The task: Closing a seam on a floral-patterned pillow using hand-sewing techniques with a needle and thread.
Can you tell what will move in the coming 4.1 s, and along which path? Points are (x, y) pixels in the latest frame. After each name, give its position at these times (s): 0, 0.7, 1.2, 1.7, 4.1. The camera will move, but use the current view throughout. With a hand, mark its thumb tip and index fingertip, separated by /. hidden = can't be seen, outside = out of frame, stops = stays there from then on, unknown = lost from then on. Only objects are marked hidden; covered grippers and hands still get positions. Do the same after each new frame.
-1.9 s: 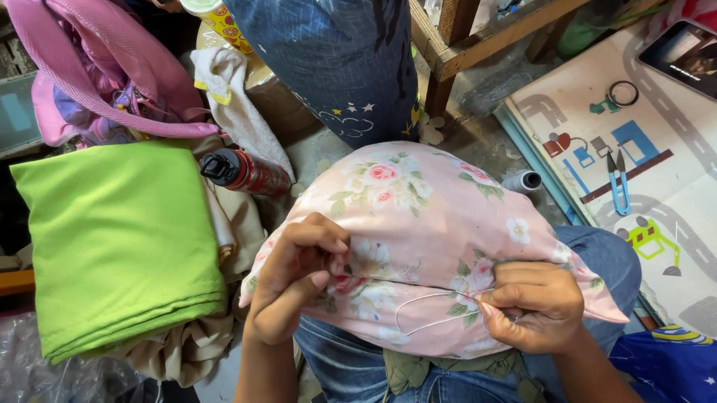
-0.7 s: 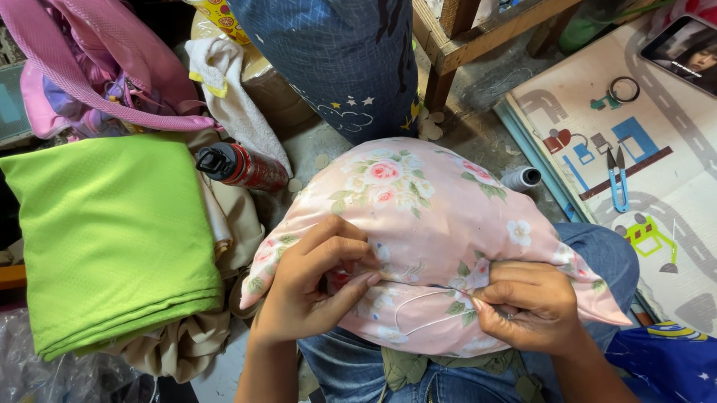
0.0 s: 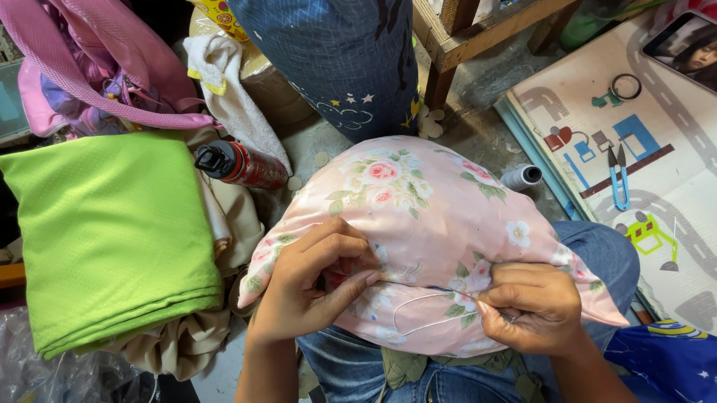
pink floral pillow: (423, 242) (421, 242) (420, 242) (425, 243) (437, 256)
sewing needle with white thread: (469, 297) (463, 301) (458, 301) (451, 293) hidden
left hand: (378, 280)/(372, 262) (384, 279)/(377, 255) (386, 273)/(383, 255) (407, 292)/(425, 277) (437, 393)/(448, 386)
right hand: (476, 307)/(480, 308) (477, 315)/(470, 307) (470, 311)/(466, 301) (462, 303)/(470, 293) (540, 286)/(544, 282)

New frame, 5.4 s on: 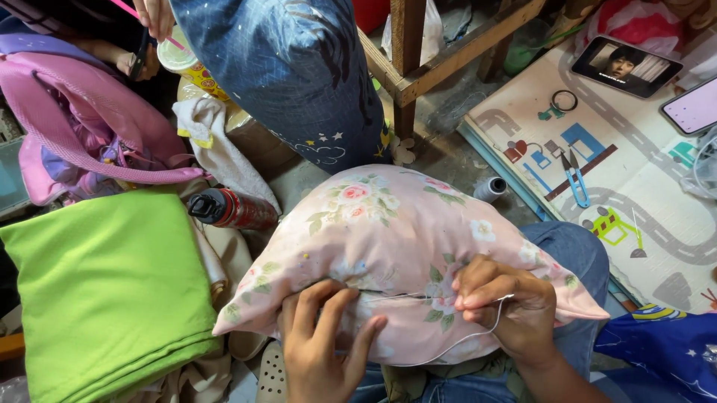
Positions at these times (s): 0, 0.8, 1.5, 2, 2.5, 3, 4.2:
sewing needle with white thread: (493, 300) (498, 300) (461, 314) (455, 317) (453, 316) (436, 311) (435, 308)
left hand: (381, 319)/(358, 296) (378, 394)/(373, 402) (366, 332)/(363, 308) (363, 313)/(356, 307) (362, 311)/(353, 308) (361, 312)/(357, 308) (361, 303)/(355, 302)
right hand: (462, 319)/(471, 309) (478, 316)/(486, 307) (444, 325)/(459, 320) (435, 327)/(447, 320) (434, 326)/(446, 320) (431, 320)/(436, 313) (436, 315)/(438, 307)

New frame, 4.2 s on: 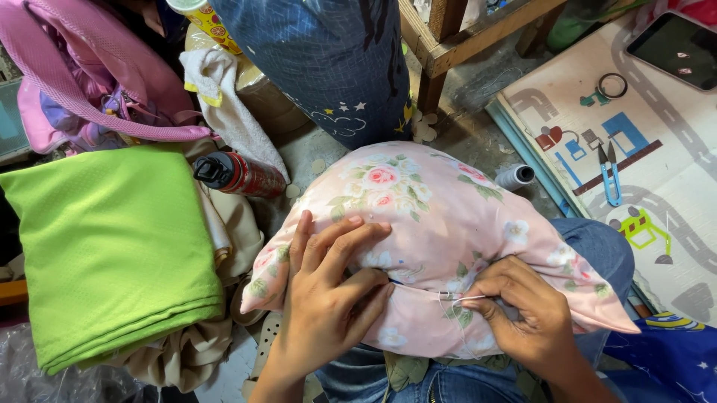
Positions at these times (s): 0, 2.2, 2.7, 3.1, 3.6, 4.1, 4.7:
pink floral pillow: (423, 247) (432, 252) (431, 251) (433, 253) (432, 257) (434, 261) (438, 259)
sewing needle with white thread: (465, 299) hidden hidden hidden (465, 368) (445, 384) (450, 387)
right hand: (465, 306)/(469, 299) (541, 301)/(594, 261) (541, 300)/(580, 273) (530, 301)/(567, 291) (525, 306)/(561, 287) (538, 321)/(563, 294) outside/(472, 401)

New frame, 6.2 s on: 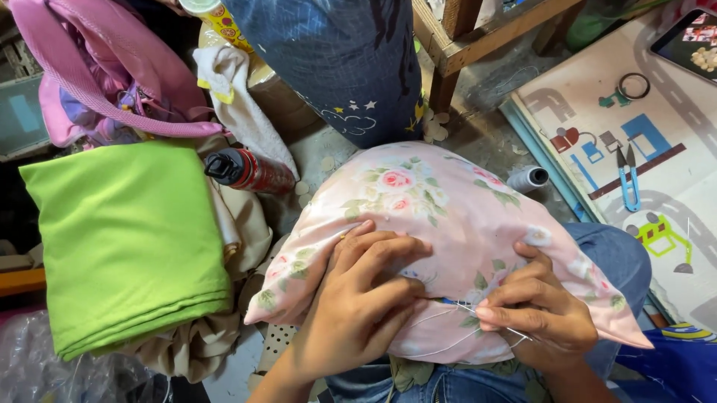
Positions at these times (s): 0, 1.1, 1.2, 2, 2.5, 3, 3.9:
sewing needle with white thread: (494, 321) (490, 314) (485, 310) (468, 300) (456, 295) (455, 295) (456, 304)
left hand: (424, 310)/(419, 298) (420, 306)/(423, 295) (425, 303)/(425, 292) (429, 298)/(428, 291) (425, 296)/(423, 287) stops
right hand: (474, 322)/(480, 314) (470, 313)/(472, 303) (468, 311)/(469, 299) (473, 309)/(473, 303) stops

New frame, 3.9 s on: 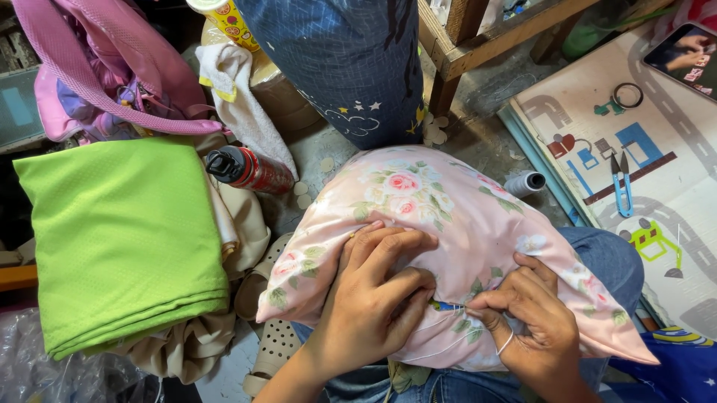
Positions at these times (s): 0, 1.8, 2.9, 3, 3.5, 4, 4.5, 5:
pink floral pillow: (441, 256) (436, 264) (414, 264) (418, 261) (425, 247) stops
sewing needle with white thread: (457, 306) hidden (497, 318) (492, 312) (485, 309) (485, 313) (477, 314) (466, 309)
left hand: (428, 296)/(427, 291) (20, 369)/(7, 358) (368, 309)/(378, 276) (371, 304)/(373, 282) (386, 306)/(382, 298) (395, 301)/(390, 298) stops
right hand: (468, 313)/(473, 310) (537, 304)/(546, 279) (499, 323)/(486, 313) (479, 313)/(475, 305) (469, 307)/(476, 301) (464, 311)/(472, 310) (464, 318)/(471, 313) (456, 311)/(464, 305)

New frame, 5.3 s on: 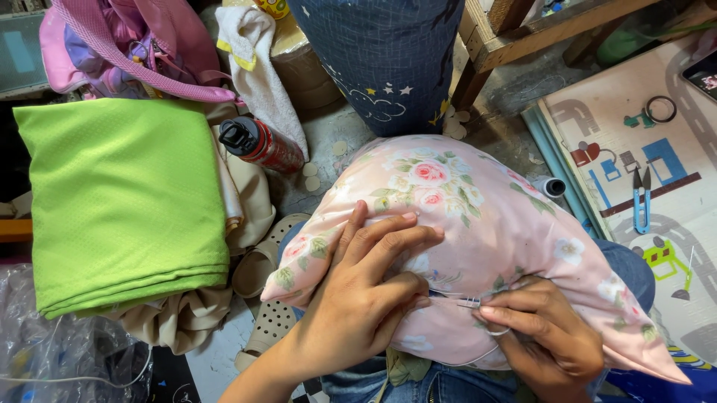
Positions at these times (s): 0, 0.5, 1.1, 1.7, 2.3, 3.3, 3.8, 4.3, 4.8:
pink floral pillow: (462, 250) (458, 251) (457, 252) (454, 258) (469, 260) (474, 260) (479, 258) (464, 257) (478, 262)
sewing needle with white thread: (479, 315) (474, 314) (464, 316) (460, 313) (491, 318) hidden hidden hidden hidden
left hand: (423, 305)/(417, 302) (421, 304)/(413, 301) (421, 296)/(413, 298) (407, 290)/(404, 279) (493, 379)/(514, 349) unknown
right hand: (486, 327)/(485, 309) (498, 328)/(487, 311) (480, 326)/(480, 312) (475, 336)/(476, 319) (510, 335)/(508, 329) (506, 330)/(513, 317) (586, 325)/(579, 325) (640, 359)/(655, 371) outside/(681, 382)

